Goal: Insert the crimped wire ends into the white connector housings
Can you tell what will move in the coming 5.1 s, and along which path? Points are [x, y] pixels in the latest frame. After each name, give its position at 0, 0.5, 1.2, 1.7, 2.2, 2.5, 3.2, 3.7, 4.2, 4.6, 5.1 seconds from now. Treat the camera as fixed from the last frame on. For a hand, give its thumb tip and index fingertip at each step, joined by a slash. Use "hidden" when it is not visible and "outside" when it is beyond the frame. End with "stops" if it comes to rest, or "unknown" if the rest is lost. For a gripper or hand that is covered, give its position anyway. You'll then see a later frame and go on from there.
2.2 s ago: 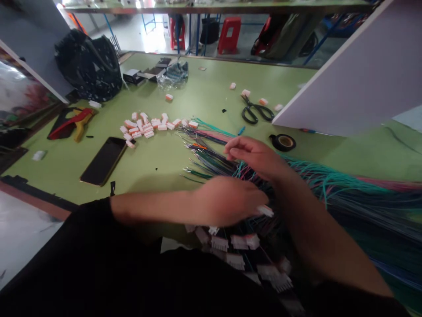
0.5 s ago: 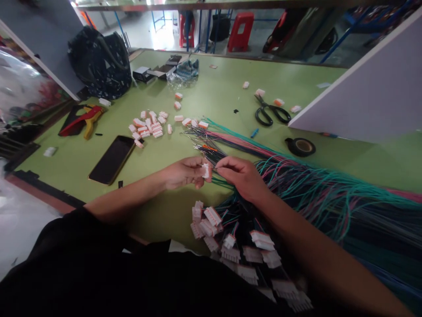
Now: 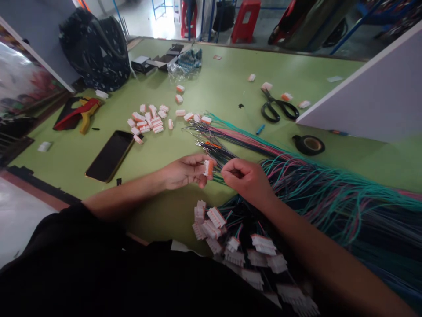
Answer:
white connector housing with orange edge: [208, 168] [208, 168] [209, 171] [211, 172] [206, 172] [208, 176] [201, 188] [203, 173] [206, 170] stops
green crimped wire: [219, 172] [218, 173] [217, 175] [216, 176] [215, 177] [215, 180] [214, 195] [216, 179] hidden hidden hidden
dark green crimped wire: hidden hidden hidden hidden hidden hidden [224, 168] [220, 162] [214, 174] stops
left hand: [210, 171]/[214, 165] [211, 168]/[215, 167] [213, 171]/[216, 169] [216, 173]/[216, 170] [210, 177]/[215, 169] [213, 177]/[213, 172] [206, 191]/[206, 188] [207, 175]/[211, 169] [208, 173]/[213, 165] [211, 174]/[214, 166] [213, 174]/[216, 169]
right hand: [224, 172]/[225, 178] [225, 176]/[224, 181] [223, 177]/[223, 182] [222, 177]/[221, 184] [222, 178]/[222, 186] [221, 179]/[222, 188] [226, 168]/[225, 172] [223, 166]/[221, 167] [221, 176]/[220, 183] stops

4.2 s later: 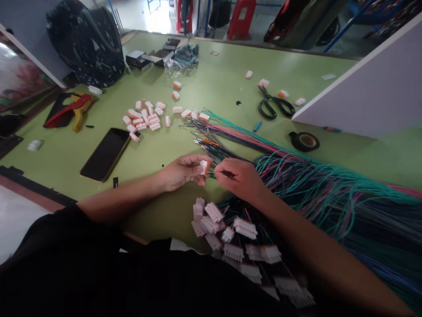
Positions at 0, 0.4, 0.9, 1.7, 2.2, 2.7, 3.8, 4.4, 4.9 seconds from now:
white connector housing with orange edge: [204, 167] [205, 168] [207, 168] [206, 170] [206, 179] [205, 172] [205, 168] [205, 169] [207, 173]
dark green crimped wire: [213, 171] [213, 170] [213, 171] [212, 172] [219, 182] [218, 177] hidden hidden hidden
gray crimped wire: hidden hidden hidden hidden [228, 161] [234, 153] [216, 169] [213, 169] [213, 171]
left hand: [207, 171]/[212, 162] [210, 171]/[213, 163] [212, 172]/[214, 166] [211, 173]/[214, 167] [210, 182]/[213, 177] [210, 175]/[212, 169] [210, 171]/[209, 163] [212, 172]/[208, 165] [215, 176]/[209, 169]
right hand: [220, 173]/[219, 180] [221, 172]/[221, 180] [219, 172]/[218, 180] [217, 176]/[215, 181] [233, 162]/[232, 165] [233, 158]/[235, 157] [223, 173]/[224, 178] [220, 171]/[219, 178] [215, 172]/[216, 179]

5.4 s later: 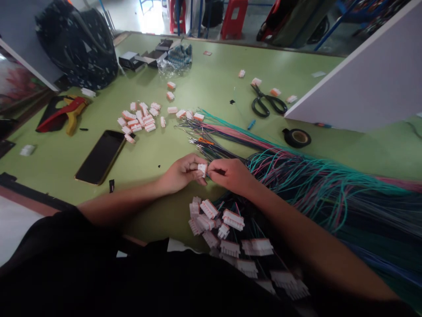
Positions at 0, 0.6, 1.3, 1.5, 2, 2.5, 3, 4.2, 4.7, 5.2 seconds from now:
dark crimped wire: hidden [229, 157] [236, 154] [232, 153] [205, 166] [209, 167] [209, 166] [209, 169] [210, 171] [209, 176]
right hand: [210, 172]/[210, 178] [236, 159]/[232, 163] [238, 155]/[235, 157] [239, 154]/[236, 156] [212, 163]/[206, 166] [217, 165]/[213, 170] [215, 164]/[211, 169] [212, 167]/[213, 176] [214, 170]/[215, 175] [211, 175]/[212, 182]

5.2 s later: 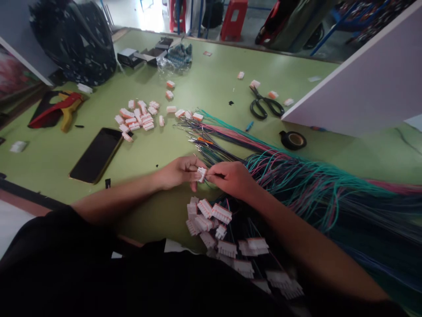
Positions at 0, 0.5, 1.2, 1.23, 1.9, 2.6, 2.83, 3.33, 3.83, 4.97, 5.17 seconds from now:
white connector housing with orange edge: [201, 174] [200, 173] [200, 168] [200, 168] [199, 166] [199, 165] [199, 165] [199, 165] stops
yellowish crimped wire: hidden [232, 155] [224, 149] [225, 149] [223, 153] [211, 164] [210, 165] [208, 165] [206, 168] hidden hidden
left hand: [208, 177]/[205, 175] [204, 175]/[203, 172] [203, 171]/[204, 166] [203, 171]/[203, 166] [203, 169]/[204, 163] [203, 169]/[203, 162] [203, 169]/[203, 162] [204, 169]/[203, 163] [206, 174]/[205, 171] [203, 172]/[205, 166] [204, 172]/[205, 166]
right hand: [209, 175]/[210, 183] [237, 156]/[234, 159] [229, 153]/[225, 151] [229, 153]/[226, 152] [230, 158]/[221, 156] [218, 163]/[214, 166] [217, 163]/[213, 166] [215, 164]/[213, 170] [208, 167]/[208, 174] [274, 133]/[282, 141] [271, 131]/[260, 132]

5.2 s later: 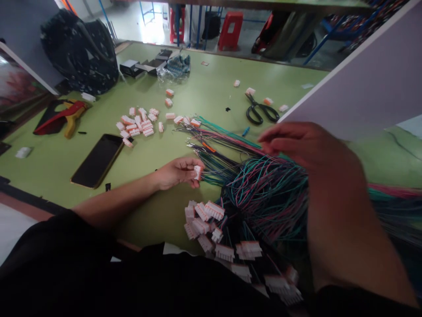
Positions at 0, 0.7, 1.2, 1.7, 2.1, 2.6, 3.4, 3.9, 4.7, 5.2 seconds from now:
olive crimped wire: [256, 143] [207, 170] [207, 171] [206, 172] [205, 173] hidden hidden hidden hidden hidden
pink crimped wire: hidden hidden hidden hidden hidden [247, 132] [211, 166] [208, 168] [205, 169] [212, 169]
right hand: [264, 136]/[254, 137] [214, 170]/[212, 174] [214, 170]/[214, 177] [209, 170]/[208, 176] [208, 171]/[208, 179] [252, 132]/[247, 132] [215, 165]/[214, 168] [216, 167]/[213, 173] [209, 167]/[207, 172] [248, 135]/[247, 133]

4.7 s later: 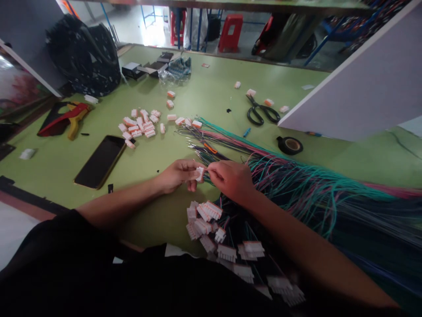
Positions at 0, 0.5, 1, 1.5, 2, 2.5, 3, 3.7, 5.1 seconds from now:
white connector housing with orange edge: [200, 173] [201, 174] [199, 170] [199, 169] [198, 170] [199, 170] [199, 171] [199, 175] [230, 148]
teal crimped wire: hidden [249, 138] [215, 144] [213, 168] [214, 168] [211, 168] [208, 170] [205, 173] hidden
left hand: [205, 174]/[206, 173] [205, 176]/[207, 172] [202, 173]/[203, 166] [202, 174]/[203, 167] [202, 174]/[203, 166] [202, 173]/[203, 167] [202, 174]/[204, 167] [204, 179]/[207, 173] [239, 160]/[242, 169]
right hand: [211, 168]/[208, 173] [249, 137]/[248, 134] [220, 146]/[215, 148] [218, 168]/[216, 171] [222, 167]/[221, 170] [217, 165]/[217, 168] [215, 167]/[214, 175] [207, 172]/[210, 180] [231, 173]/[227, 176]

